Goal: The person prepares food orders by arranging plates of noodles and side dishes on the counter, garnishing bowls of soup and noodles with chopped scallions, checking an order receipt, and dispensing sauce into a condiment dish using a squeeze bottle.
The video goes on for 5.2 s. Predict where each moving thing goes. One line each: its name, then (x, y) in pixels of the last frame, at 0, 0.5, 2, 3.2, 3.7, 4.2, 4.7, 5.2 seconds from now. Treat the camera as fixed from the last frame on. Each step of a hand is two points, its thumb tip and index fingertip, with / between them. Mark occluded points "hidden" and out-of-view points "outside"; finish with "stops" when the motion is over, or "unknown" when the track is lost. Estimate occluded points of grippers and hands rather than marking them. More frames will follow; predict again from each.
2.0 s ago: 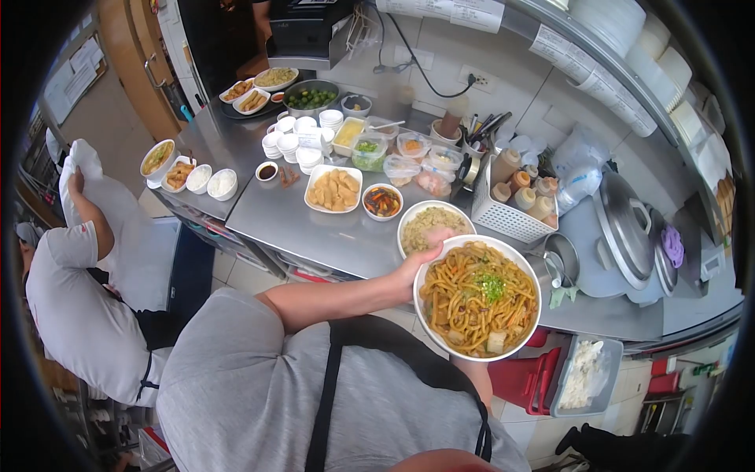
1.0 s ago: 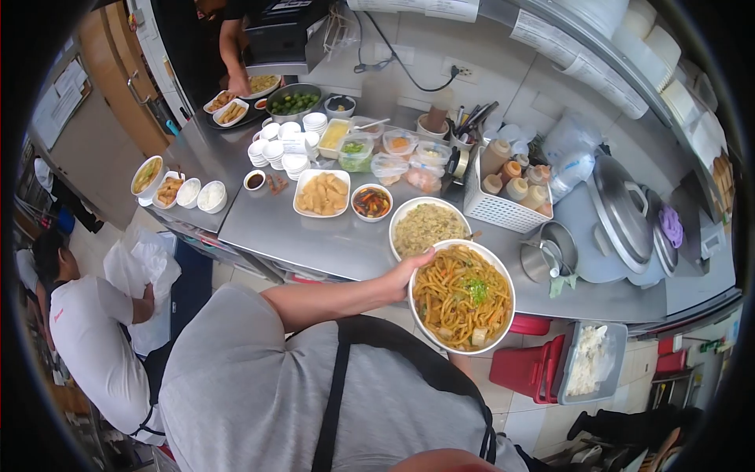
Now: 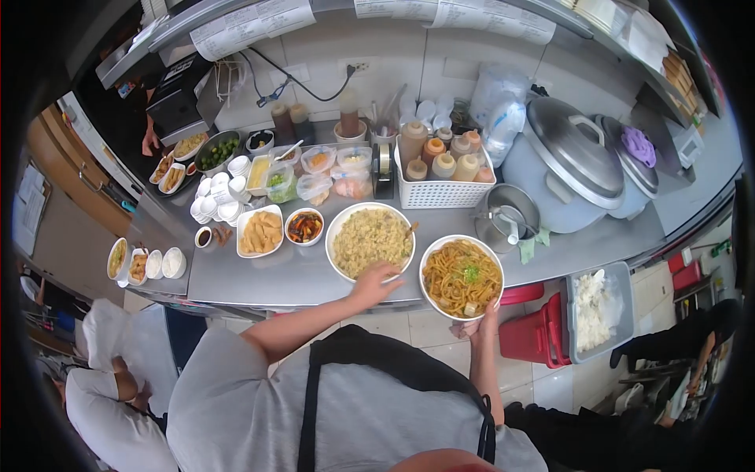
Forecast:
white bowl of stir-fried noodles: (461, 277) (455, 265) (447, 243) stops
pink cloth: (465, 329) (466, 322) (408, 293) (292, 275) (298, 273) stops
left hand: (401, 282)/(397, 270) (361, 283)/(357, 275) (234, 236)/(231, 234) (215, 195)/(215, 194) (217, 211)/(220, 213) (291, 284)/(292, 279) (270, 320)/(270, 317) (224, 396)/(222, 400)
right hand: (495, 295)/(488, 286) (476, 298)/(482, 292) (400, 302)/(407, 281) (282, 278)/(277, 268) (362, 294)/(363, 287) (458, 296)/(461, 289) (365, 266)/(363, 253) (211, 308)/(212, 305)

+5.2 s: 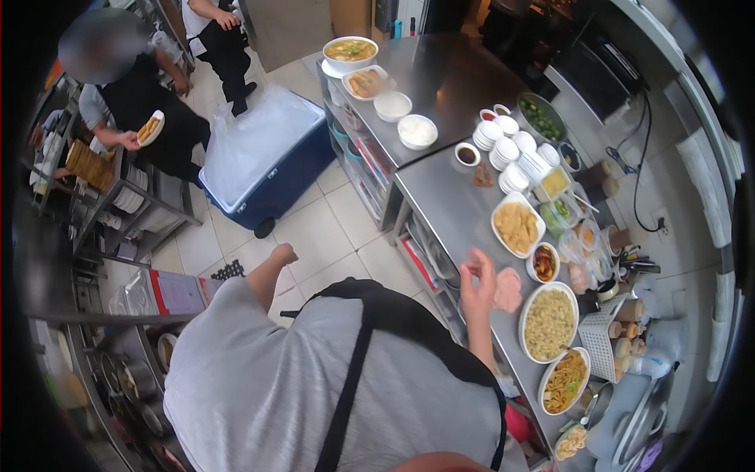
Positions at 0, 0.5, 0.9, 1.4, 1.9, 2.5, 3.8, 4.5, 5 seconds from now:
bowl of yellow soup with underplate: (350, 52) (350, 52) (350, 52) (352, 50) (404, 35) (442, 28) stops
square white plate of spring rolls: (366, 83) (366, 83) (368, 79) (399, 71) (445, 58) (466, 53) stops
small bowl of white rice: (393, 105) (393, 105) (393, 105) (393, 105) hidden hidden (402, 74) (465, 80) (478, 72)
small bowl of white rice: (416, 131) (416, 131) (416, 131) (416, 131) (416, 131) (416, 131) (476, 72) (496, 71) (496, 71)
left hand: (296, 259)/(289, 258) (317, 121)/(317, 124) (323, 75)/(322, 76) (327, 65)/(329, 65) (383, 44)/(382, 45) (422, 34)/(421, 34) (394, 65)/(424, 56) (459, 74)/(482, 65) (479, 76)/(498, 58)
right hand: (466, 262)/(467, 259) (417, 96)/(418, 96) (395, 84)/(396, 87) (420, 85)/(419, 88) (450, 76)/(450, 77) (468, 64)/(470, 69) (464, 68)/(491, 60) (498, 58)/(521, 61) (455, 120)/(468, 123)

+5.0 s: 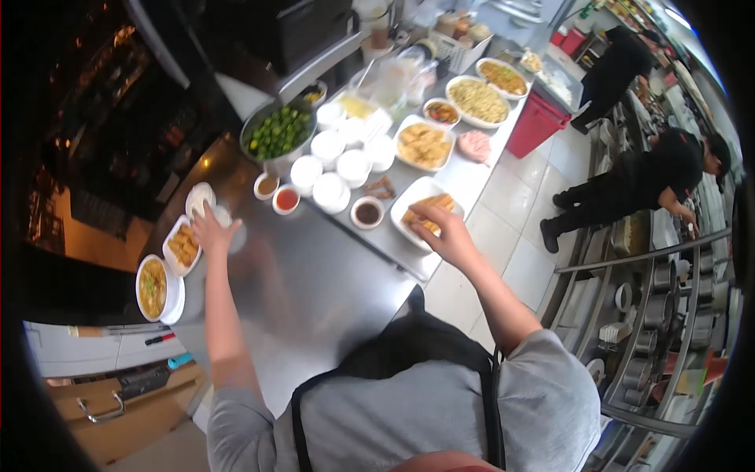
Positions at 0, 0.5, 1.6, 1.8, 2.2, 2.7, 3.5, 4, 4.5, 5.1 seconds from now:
large white bowl of fried rice: (477, 100) (477, 100) (477, 100) (477, 100) (477, 100) (477, 100) (477, 100) (477, 100) (480, 102) (492, 122)
pink cloth: (474, 145) (475, 140) (461, 189) (475, 170) (480, 156) stops
square white plate of spring rolls: (426, 212) (426, 212) (426, 212) (426, 212) (426, 212) (426, 212) (426, 212) (426, 212) (429, 212) (396, 248)
left hand: (237, 221)/(204, 197) (391, 197)/(372, 183) (479, 90)/(466, 81) (477, 47)/(465, 39) outside outside outside outside (412, 242)/(397, 249) (401, 285)/(382, 281)
right hand: (417, 226)/(413, 210) (479, 143)/(476, 139) (476, 182)/(468, 172) (492, 173)/(484, 164) (500, 76)/(489, 66) outside outside outside (505, 112)/(497, 115) (523, 121)/(508, 112)

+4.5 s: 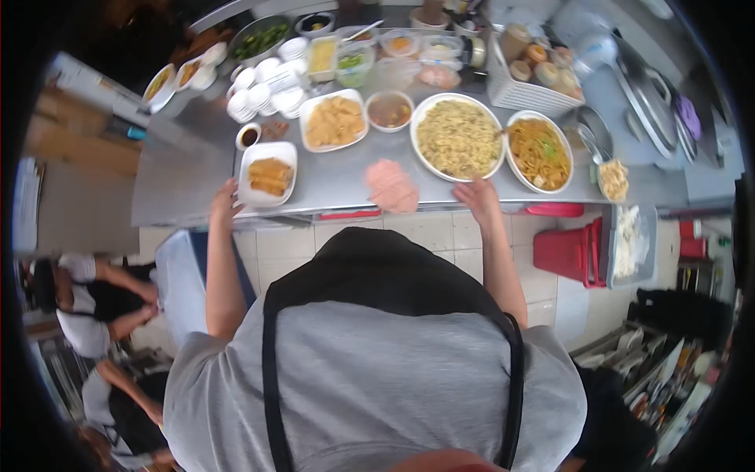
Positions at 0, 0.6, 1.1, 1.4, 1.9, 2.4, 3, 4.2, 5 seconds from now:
large white bowl of fried rice: (458, 138) (391, 152) (193, 134) (191, 129) (183, 132) stops
square white plate of spring rolls: (269, 175) (225, 172) (158, 155) (164, 151) (150, 152) stops
left hand: (231, 180)/(233, 177) (207, 199)/(209, 186) (149, 173)/(150, 165) (153, 165)/(155, 158) (121, 108)/(113, 103) (200, 136)/(179, 113) (486, 169)/(527, 147) unknown
right hand: (472, 173)/(468, 170) (436, 186)/(439, 161) (211, 132)/(219, 123) (202, 129)/(211, 122) (181, 137)/(191, 137) (191, 124)/(191, 122) outside (463, 82)/(459, 80) (405, 92)/(405, 87)

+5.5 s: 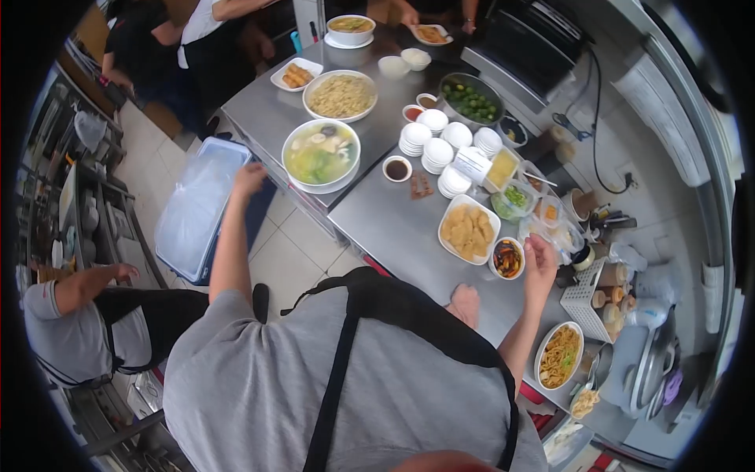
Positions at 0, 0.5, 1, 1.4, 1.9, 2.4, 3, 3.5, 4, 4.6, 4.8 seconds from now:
left hand: (263, 165)/(262, 162) (287, 156)/(289, 153) (294, 151)/(299, 150) (295, 154)/(299, 152) unknown
right hand: (528, 242)/(531, 233) (458, 196)/(462, 186) (531, 200)/(534, 198) (514, 196)/(521, 196) (509, 197)/(519, 193) (509, 196)/(516, 192) (510, 195)/(515, 188) (510, 196)/(513, 189) (513, 196)/(514, 189) (520, 195)/(519, 192) (522, 196)/(519, 194)

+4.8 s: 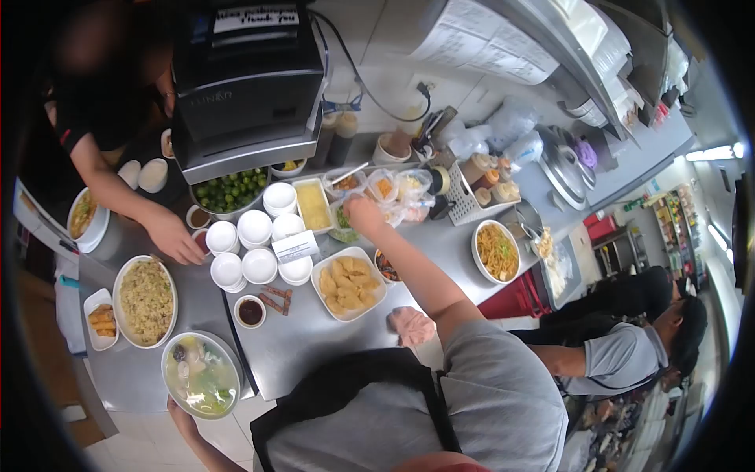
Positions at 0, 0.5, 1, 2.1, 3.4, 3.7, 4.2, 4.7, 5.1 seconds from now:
small condiment spoon: (350, 173) (350, 173) (350, 173) (350, 173) (341, 180) (344, 179) (344, 186) (194, 363) (209, 379)
left hand: (184, 389)/(183, 383) (184, 392)/(182, 387) (251, 433)/(249, 431) (262, 456)/(261, 456) (267, 440)/(264, 438) (266, 442)/(264, 440) (263, 449)/(261, 447) (264, 458)/(263, 457) (250, 458)/(249, 457)
right hand: (352, 210)/(349, 210) (350, 215)/(344, 212) (346, 217)/(339, 216) (194, 371)/(184, 368) (350, 181)/(346, 176) (355, 171)/(355, 167) (349, 169)/(349, 162) (205, 357)/(196, 354) (222, 377)/(210, 375)

